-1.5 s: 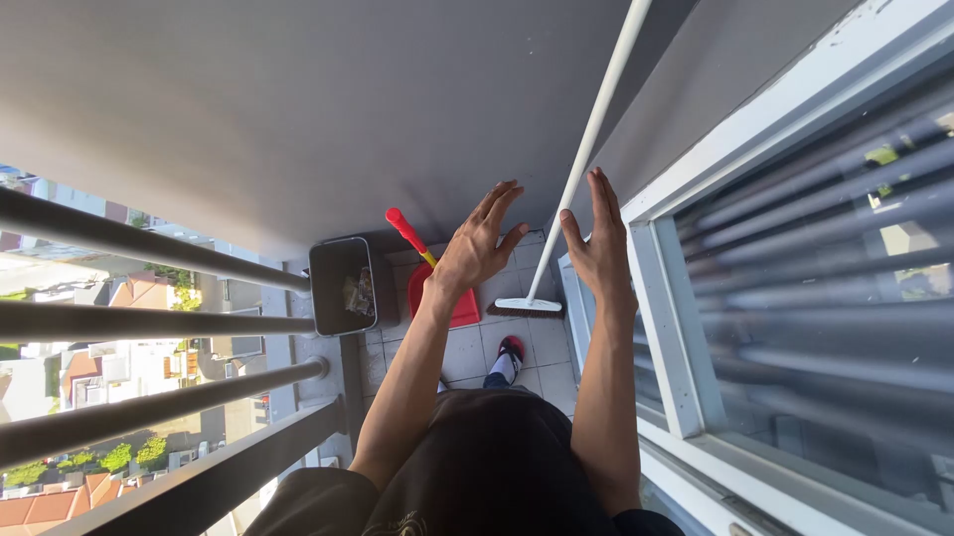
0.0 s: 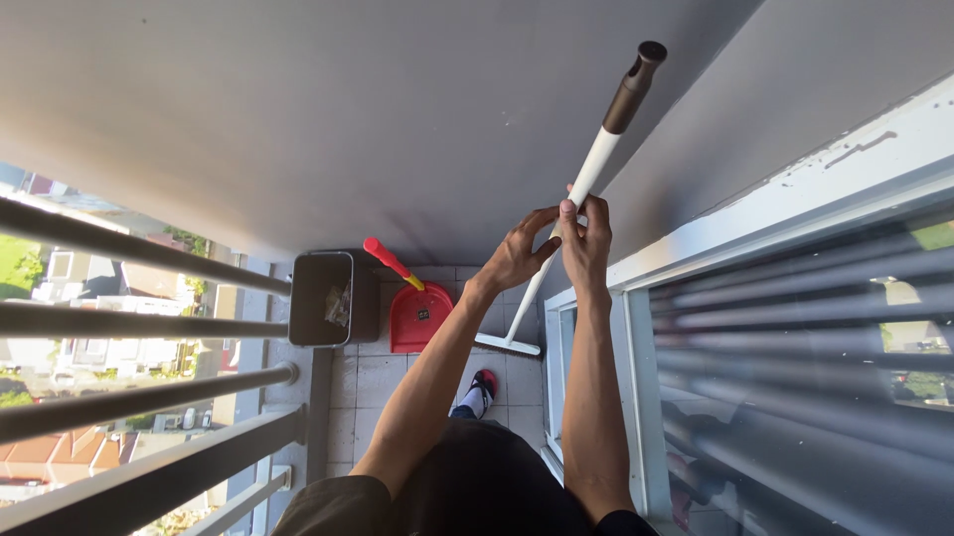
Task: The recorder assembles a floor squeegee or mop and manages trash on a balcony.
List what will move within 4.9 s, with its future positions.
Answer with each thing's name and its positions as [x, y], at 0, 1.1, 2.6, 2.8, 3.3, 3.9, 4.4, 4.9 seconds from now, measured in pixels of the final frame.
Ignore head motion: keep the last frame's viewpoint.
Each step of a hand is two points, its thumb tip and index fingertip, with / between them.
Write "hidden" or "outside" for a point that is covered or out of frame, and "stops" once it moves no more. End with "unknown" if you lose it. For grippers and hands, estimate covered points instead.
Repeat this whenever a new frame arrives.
white broom with dark grip: [578, 194] [432, 327] outside outside outside outside outside outside
left hand: [559, 243]/[558, 207] [438, 360]/[430, 324] outside outside outside outside outside outside
right hand: [566, 202]/[568, 187] [405, 345]/[417, 324] outside outside outside outside outside outside

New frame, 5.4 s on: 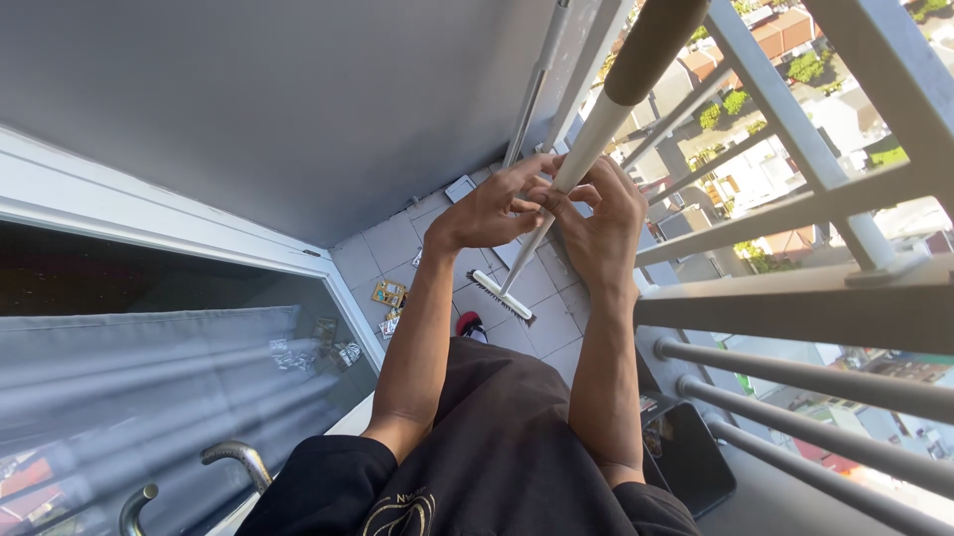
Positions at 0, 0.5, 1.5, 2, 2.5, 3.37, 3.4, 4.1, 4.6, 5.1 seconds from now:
white broom with dark grip: [569, 176] [535, 144] [519, 164] [439, 200] [383, 246] [374, 259] [376, 260] [388, 296] [383, 311] [394, 314]
left hand: [549, 217]/[570, 163] [530, 167]/[535, 106] [563, 159]/[538, 128] [466, 190]/[436, 175] [393, 247]/[361, 235] [368, 241]/[363, 243] [366, 240]/[361, 243] [374, 273]/[362, 283] [369, 285]/[347, 302] [384, 290]/[360, 313]
right hand: [536, 187]/[553, 156] [508, 158]/[523, 131] [505, 217]/[496, 204] [439, 238]/[427, 222] [395, 268]/[385, 250] [387, 272]/[366, 264] [386, 273]/[364, 264] [407, 295]/[403, 291] [415, 312]/[416, 305] [427, 329]/[390, 324]

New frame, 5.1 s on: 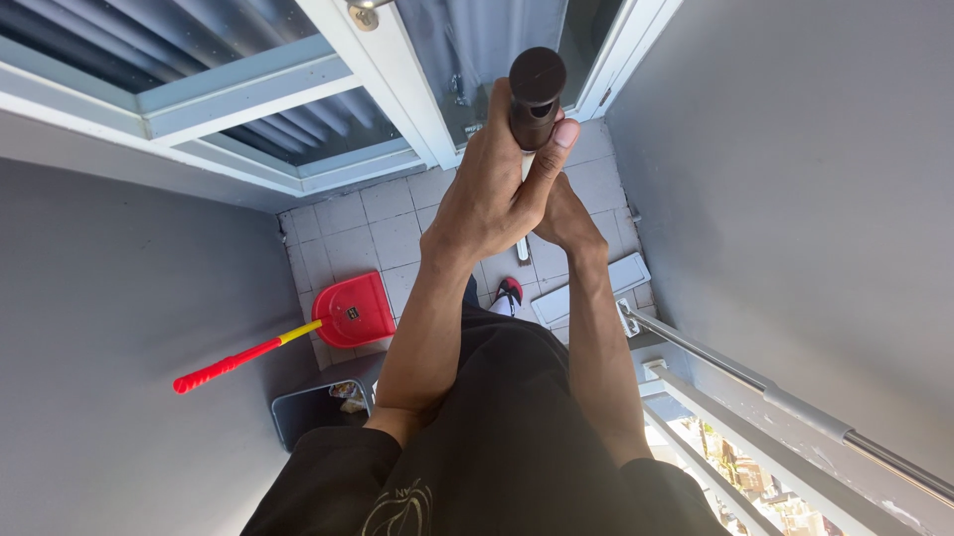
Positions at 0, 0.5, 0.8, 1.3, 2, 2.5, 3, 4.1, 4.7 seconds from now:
white broom with dark grip: [529, 158] [520, 168] [499, 168] [470, 170] [423, 190] [384, 197] [352, 201] [365, 219] [403, 197]
left hand: [567, 140]/[545, 111] [550, 150]/[531, 115] [525, 153]/[512, 122] [464, 149]/[465, 154] [408, 173]/[405, 185] [352, 176]/[351, 190] [311, 180]/[319, 191] [314, 218]/[315, 205] [389, 171]/[384, 197]
right hand: [501, 195]/[515, 157] [492, 214]/[493, 182] [480, 200]/[495, 145] [495, 198]/[489, 179] [455, 208]/[452, 192] [417, 220]/[417, 203] [371, 228]/[373, 201] [380, 244]/[390, 206] [430, 215]/[436, 199]

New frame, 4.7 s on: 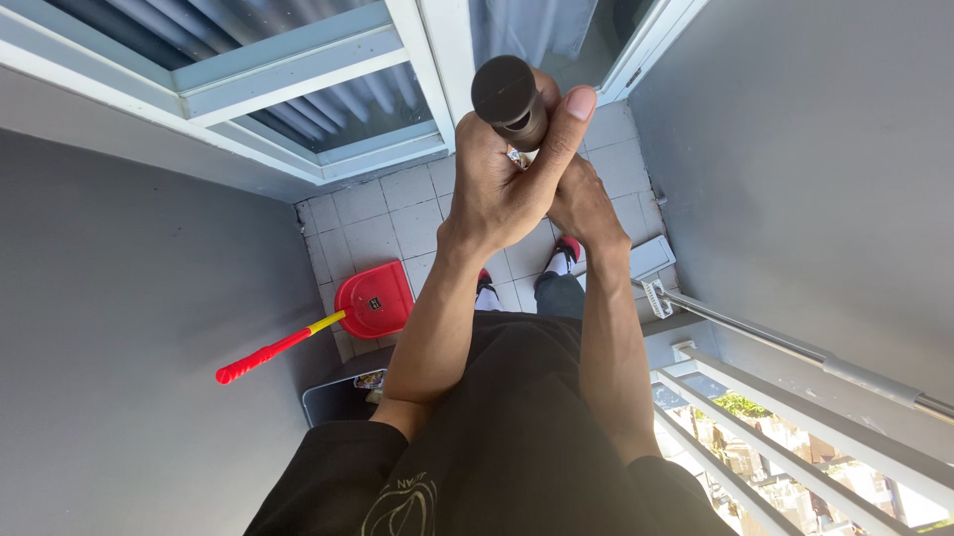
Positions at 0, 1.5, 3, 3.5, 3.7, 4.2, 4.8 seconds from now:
white broom with dark grip: [526, 153] [701, 7] [519, 61] [486, 85] [482, 92] [517, 86] [569, 33]
left hand: [585, 104]/[558, 138] outside outside outside outside/[475, 4] outside outside
right hand: [523, 181]/[527, 165] [662, 60]/[657, 52] [505, 120]/[504, 108] [474, 155]/[468, 125] [475, 169]/[475, 155] [501, 165]/[496, 135] [559, 103]/[557, 99]

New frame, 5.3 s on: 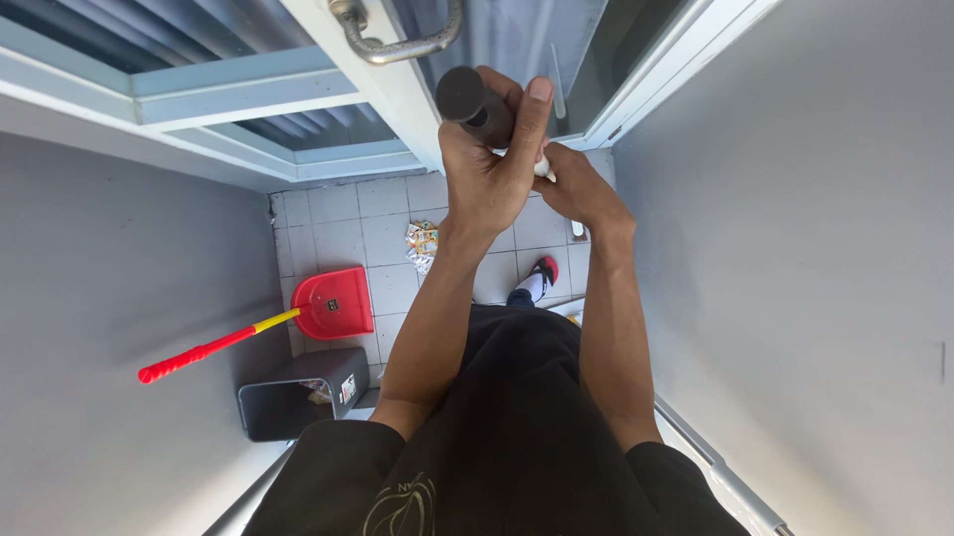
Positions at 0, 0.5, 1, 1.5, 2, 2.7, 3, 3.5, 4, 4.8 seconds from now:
white broom with dark grip: [534, 161] [535, 147] [514, 118] [552, 104] [600, 102] [664, 104] [693, 105] [704, 94] [664, 101] [650, 132]
left hand: [540, 95]/[528, 123] [546, 70]/[533, 99] [560, 53]/[538, 82] [613, 39]/[583, 41] [692, 32]/[663, 26] [776, 33]/[727, 83] [810, 40]/[756, 93] [828, 25]/[783, 60] [780, 29]/[737, 54] [751, 79]/[712, 99]
right hand: [524, 183]/[528, 169] [523, 167]/[527, 158] [499, 171]/[505, 165] [500, 179]/[507, 159] [545, 164]/[550, 149] [631, 135]/[630, 146] [652, 125]/[650, 117] [654, 130]/[652, 136] [614, 145]/[616, 148] [590, 157]/[598, 134]

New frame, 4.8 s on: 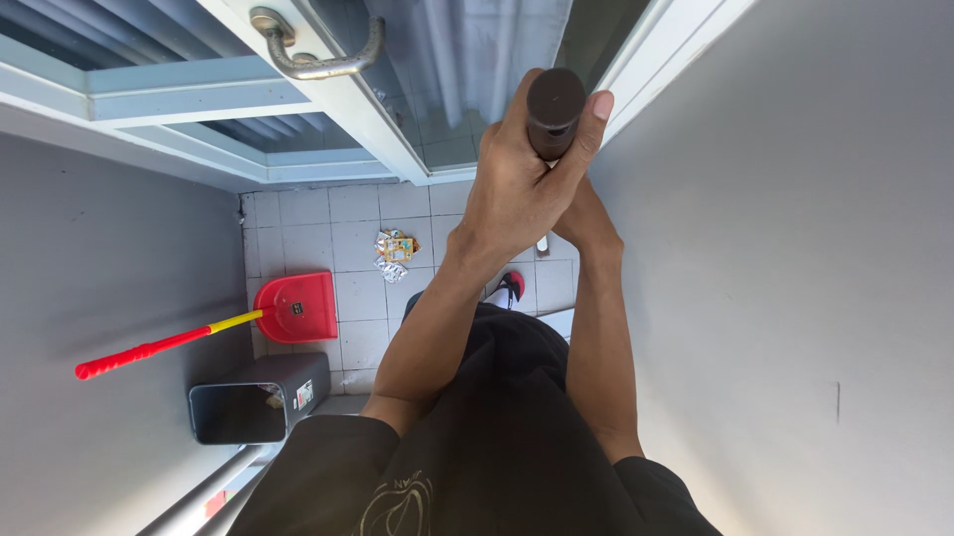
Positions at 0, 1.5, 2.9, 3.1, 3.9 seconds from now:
white broom with dark grip: [550, 161] [299, 177] [227, 182] [225, 172] [192, 192]
left hand: [600, 120]/[579, 135] [231, 146]/[244, 151] [111, 156]/[71, 113] [97, 145]/[71, 119] [46, 160]/[45, 152]
right hand: [512, 180]/[522, 158] [321, 213]/[328, 179] [278, 228]/[285, 197] [287, 227]/[289, 197] [275, 229]/[270, 202]

